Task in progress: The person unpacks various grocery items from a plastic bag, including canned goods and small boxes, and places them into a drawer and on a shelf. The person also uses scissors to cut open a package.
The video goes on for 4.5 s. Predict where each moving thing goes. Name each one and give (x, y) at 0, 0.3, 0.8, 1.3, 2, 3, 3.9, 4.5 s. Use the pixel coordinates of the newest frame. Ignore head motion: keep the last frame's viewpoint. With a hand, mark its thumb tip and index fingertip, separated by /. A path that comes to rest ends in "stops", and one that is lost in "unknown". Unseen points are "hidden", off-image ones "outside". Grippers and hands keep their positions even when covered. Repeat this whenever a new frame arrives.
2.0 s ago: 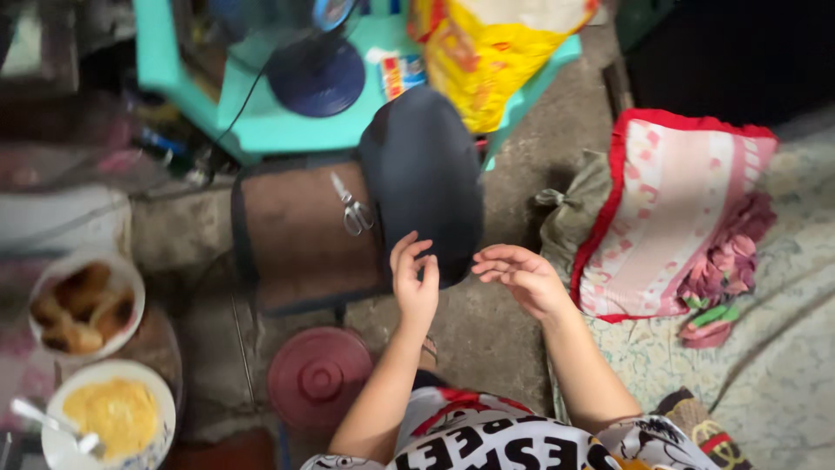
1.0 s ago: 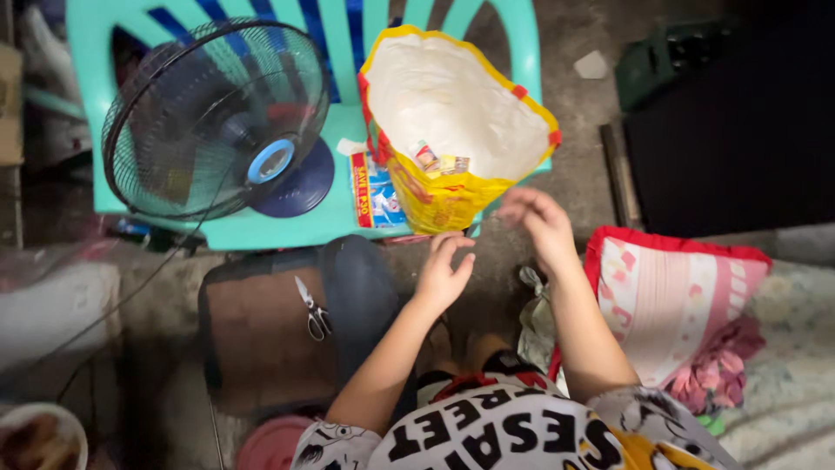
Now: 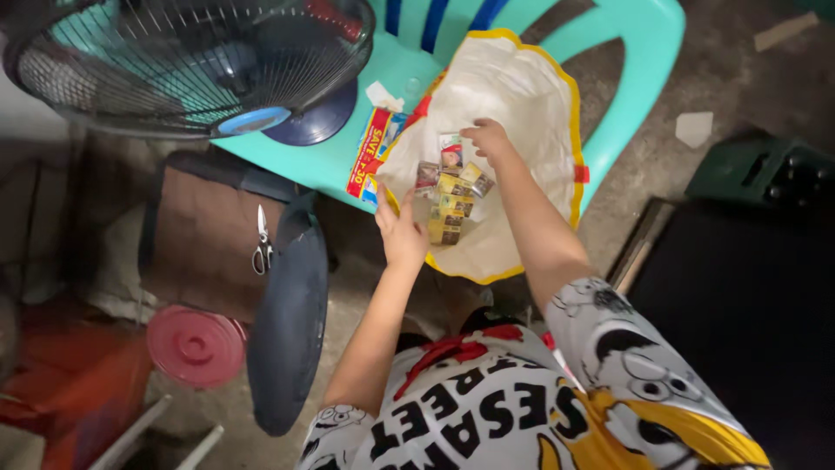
yellow shopping bag with white lining: (489, 157) (502, 159) (512, 155) (510, 153) (511, 160) (468, 161) (468, 161) hidden
white and green cigarette pack: (450, 151) (464, 141) (463, 141) (445, 153) (465, 141) (319, 260) outside outside
red and white cigarette pack: hidden hidden hidden hidden hidden (296, 281) outside outside
red and white cigarette pack: (427, 176) (427, 176) (427, 176) hidden hidden (284, 272) outside outside
left hand: (416, 226)/(411, 190) (426, 218)/(415, 183) (428, 209)/(416, 180) (433, 207)/(421, 181) (435, 213)/(419, 189) (272, 319)/(257, 316) outside outside
right hand: (461, 131)/(473, 122) (461, 134)/(469, 133) (457, 152)/(482, 138) (439, 172)/(435, 164) (459, 157)/(455, 147) (338, 272)/(321, 259) outside outside

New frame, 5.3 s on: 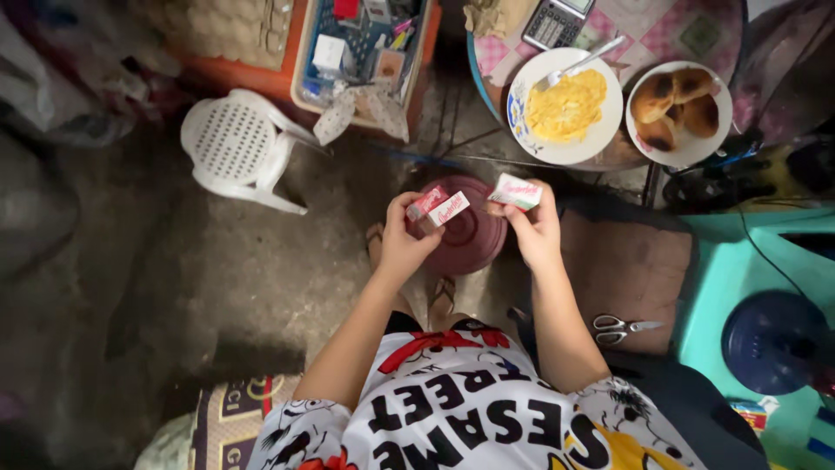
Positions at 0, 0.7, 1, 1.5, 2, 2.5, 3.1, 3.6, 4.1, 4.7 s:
white and green cigarette pack: (517, 193) outside outside outside outside stops
red and white cigarette pack: (446, 210) outside outside outside outside outside outside outside stops
red and white cigarette pack: (425, 205) outside outside outside outside outside outside outside outside outside
left hand: (442, 228)/(420, 194) (381, 114)/(360, 89) (375, 95)/(354, 70) (368, 80)/(349, 58) (371, 70)/(349, 46) (377, 63)/(360, 42) (352, 60)/(348, 53) (357, 53)/(336, 34) (372, 44)/(358, 22) (372, 54)/(365, 37)
right hand: (507, 205)/(521, 181) (433, 64)/(438, 41) (424, 44)/(429, 26) (415, 35)/(424, 33) (408, 47)/(413, 45) (390, 52)/(390, 28) (404, 38)/(410, 20) (417, 38)/(437, 19) (386, 56)/(379, 18) (418, 48)/(428, 49)

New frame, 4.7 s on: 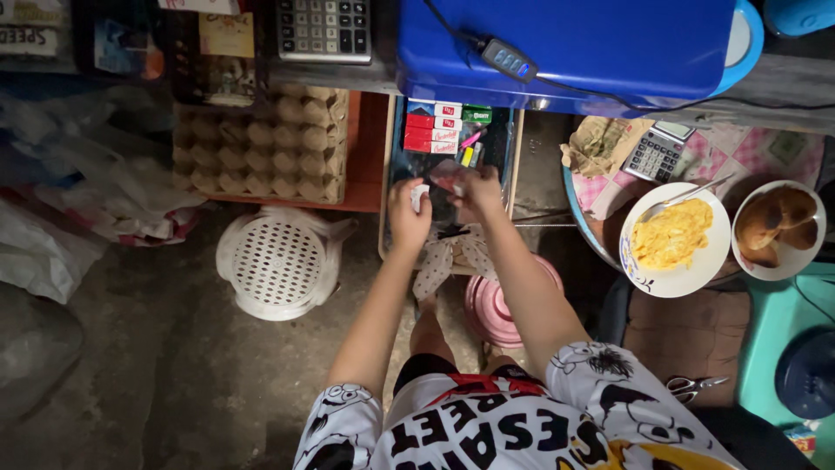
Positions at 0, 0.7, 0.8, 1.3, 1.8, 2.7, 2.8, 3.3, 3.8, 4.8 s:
red and white cigarette pack: (447, 178) (442, 153) stops
small pink lighter: (471, 138) (471, 138) (471, 138) (471, 138) (475, 140) (483, 142) (495, 142) (480, 126) hidden hidden
left hand: (424, 196)/(418, 181) (423, 199)/(421, 186) (425, 199)/(421, 185) (456, 181)/(454, 170) (464, 208)/(451, 183) (440, 188)/(424, 171) (430, 176)/(422, 163) (417, 189)/(403, 176) (429, 201)/(416, 189) (454, 201)/(445, 179)
right hand: (464, 172)/(472, 167) (442, 142)/(439, 148) (445, 145)/(446, 144) (454, 192)/(453, 189) (449, 151)/(442, 141) (481, 143)/(482, 134) (497, 140)/(501, 137) (488, 128)/(491, 119) (471, 103)/(478, 87) (494, 130)/(496, 121)

